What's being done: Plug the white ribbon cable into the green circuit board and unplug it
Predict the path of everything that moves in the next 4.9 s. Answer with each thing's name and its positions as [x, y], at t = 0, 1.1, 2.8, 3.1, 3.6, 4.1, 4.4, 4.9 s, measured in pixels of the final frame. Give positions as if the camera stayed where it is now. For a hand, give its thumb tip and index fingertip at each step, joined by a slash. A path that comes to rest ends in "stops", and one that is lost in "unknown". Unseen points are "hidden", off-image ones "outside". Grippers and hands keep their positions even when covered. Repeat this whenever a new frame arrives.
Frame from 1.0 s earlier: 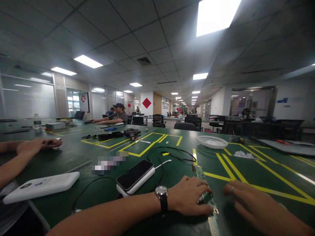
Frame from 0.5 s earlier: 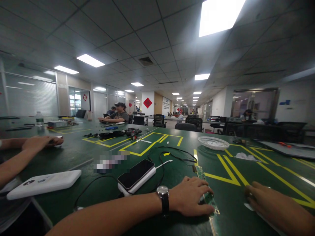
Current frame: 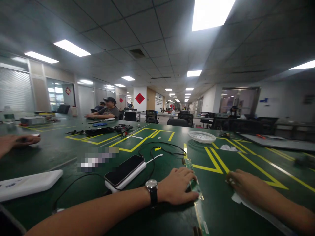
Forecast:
long green circuit board: [196, 191] [199, 204] [213, 170] [217, 171] [218, 171] [206, 197] [205, 198] [204, 200]
white ribbon cable: [256, 210] [231, 213] [243, 191] [243, 191] [243, 191] [243, 191] [254, 200] [267, 210]
left hand: [201, 199]/[198, 182] [201, 200]/[202, 186] [190, 170]/[191, 157] [192, 175]/[193, 162] [190, 171]/[192, 163] [197, 189]/[203, 177] [203, 204]/[212, 194] [201, 200]/[209, 193]
right hand: [232, 183]/[226, 182] [208, 188]/[205, 187] [240, 173]/[236, 173] [238, 175]/[235, 172] [238, 175]/[232, 170] [220, 201]/[203, 188] [234, 183]/[227, 179] [240, 183]/[234, 180]

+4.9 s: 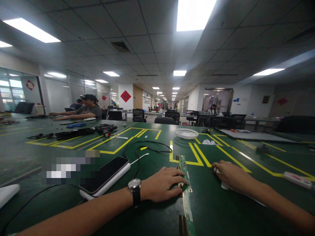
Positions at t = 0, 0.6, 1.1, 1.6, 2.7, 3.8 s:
white ribbon cable: [236, 192] [214, 202] [213, 200] [211, 200] [216, 206] [217, 205]
right hand: [217, 172]/[212, 170] [194, 178]/[193, 178] stops

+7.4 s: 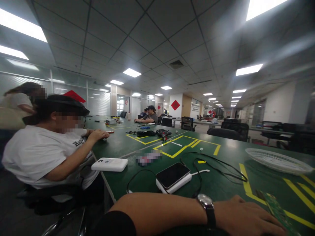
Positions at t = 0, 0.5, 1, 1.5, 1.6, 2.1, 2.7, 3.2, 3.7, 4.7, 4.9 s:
long green circuit board: [281, 216] [287, 228] outside outside outside outside outside outside outside [311, 227] [288, 234]
left hand: outside outside outside outside outside outside outside outside outside/[294, 234] [279, 232]/[285, 227] [256, 199]/[263, 204]

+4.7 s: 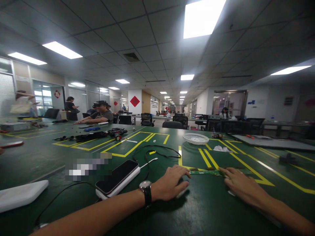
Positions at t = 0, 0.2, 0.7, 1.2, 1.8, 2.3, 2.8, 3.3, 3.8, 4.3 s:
long green circuit board: [203, 172] [195, 181] [199, 203] [199, 204] [198, 206] [195, 203] [198, 183] [198, 182] [209, 175] hidden
white ribbon cable: [241, 201] [241, 201] [244, 209] [247, 216] [235, 221] [236, 216] [280, 225] stops
left hand: [188, 183]/[191, 178] [180, 168]/[183, 169] [192, 195]/[200, 190] [193, 196]/[203, 194] [193, 198]/[203, 195] [193, 198]/[202, 195] [183, 179]/[188, 176] [178, 165]/[179, 165] [181, 167]/[185, 171] [180, 166]/[184, 171]
right hand: [225, 177]/[219, 170] [218, 178]/[208, 173] [219, 188]/[209, 181] [216, 187]/[211, 182] [206, 190]/[203, 187] [208, 192]/[206, 191] [216, 185]/[210, 182] [221, 184]/[219, 180] [227, 180]/[225, 177] unknown

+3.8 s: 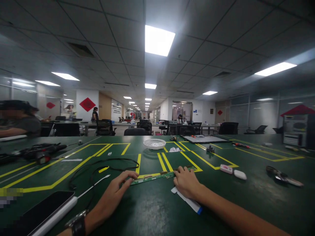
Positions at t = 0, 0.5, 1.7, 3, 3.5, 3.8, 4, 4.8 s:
long green circuit board: [160, 176] hidden [156, 209] [156, 199] [160, 182] [160, 182] [160, 183] [151, 206]
white ribbon cable: [188, 200] [188, 200] [168, 207] [169, 195] stops
left hand: [132, 177]/[137, 180] [131, 177]/[136, 180] [143, 211]/[156, 202] [141, 198]/[149, 194] [138, 188]/[144, 187] [139, 191]/[145, 189] [140, 191]/[145, 189] [143, 205]/[154, 197]

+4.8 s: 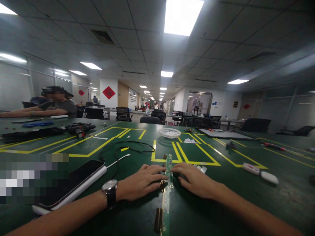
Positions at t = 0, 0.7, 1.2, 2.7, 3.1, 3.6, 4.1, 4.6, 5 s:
long green circuit board: [167, 188] [168, 193] [167, 193] [175, 165] [176, 165] [166, 185] [165, 190] stops
white ribbon cable: [201, 169] [198, 200] [194, 195] [208, 186] [208, 186] [208, 186] [210, 188] [199, 199] [195, 199]
left hand: [161, 186]/[171, 181] [162, 192]/[172, 186] [161, 194]/[172, 186] [157, 173]/[162, 166] [158, 172]/[162, 168] [160, 179]/[166, 174] [161, 188]/[171, 184] [162, 193]/[173, 187] [162, 193]/[173, 187]
right hand: [181, 178]/[171, 171] [179, 177]/[177, 176] [176, 177]/[175, 177] [193, 166]/[189, 163] [193, 161]/[190, 160] [181, 180]/[170, 174] [195, 169]/[192, 168] [178, 179]/[173, 171] [177, 177]/[174, 173]

